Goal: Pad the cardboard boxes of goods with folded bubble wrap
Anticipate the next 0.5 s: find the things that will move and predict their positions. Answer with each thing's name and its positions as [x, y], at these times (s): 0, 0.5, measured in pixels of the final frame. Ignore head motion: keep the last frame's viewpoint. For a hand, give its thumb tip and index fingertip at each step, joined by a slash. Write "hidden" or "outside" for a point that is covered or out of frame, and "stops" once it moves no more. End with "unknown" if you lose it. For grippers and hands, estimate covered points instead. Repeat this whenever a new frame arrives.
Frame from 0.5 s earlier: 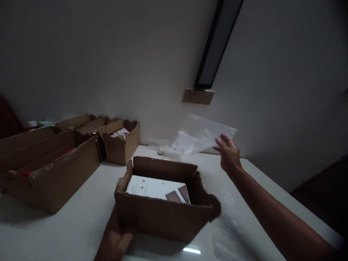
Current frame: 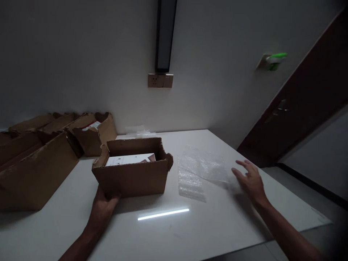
right hand: [231, 167]/[232, 162] [180, 157]/[182, 163]

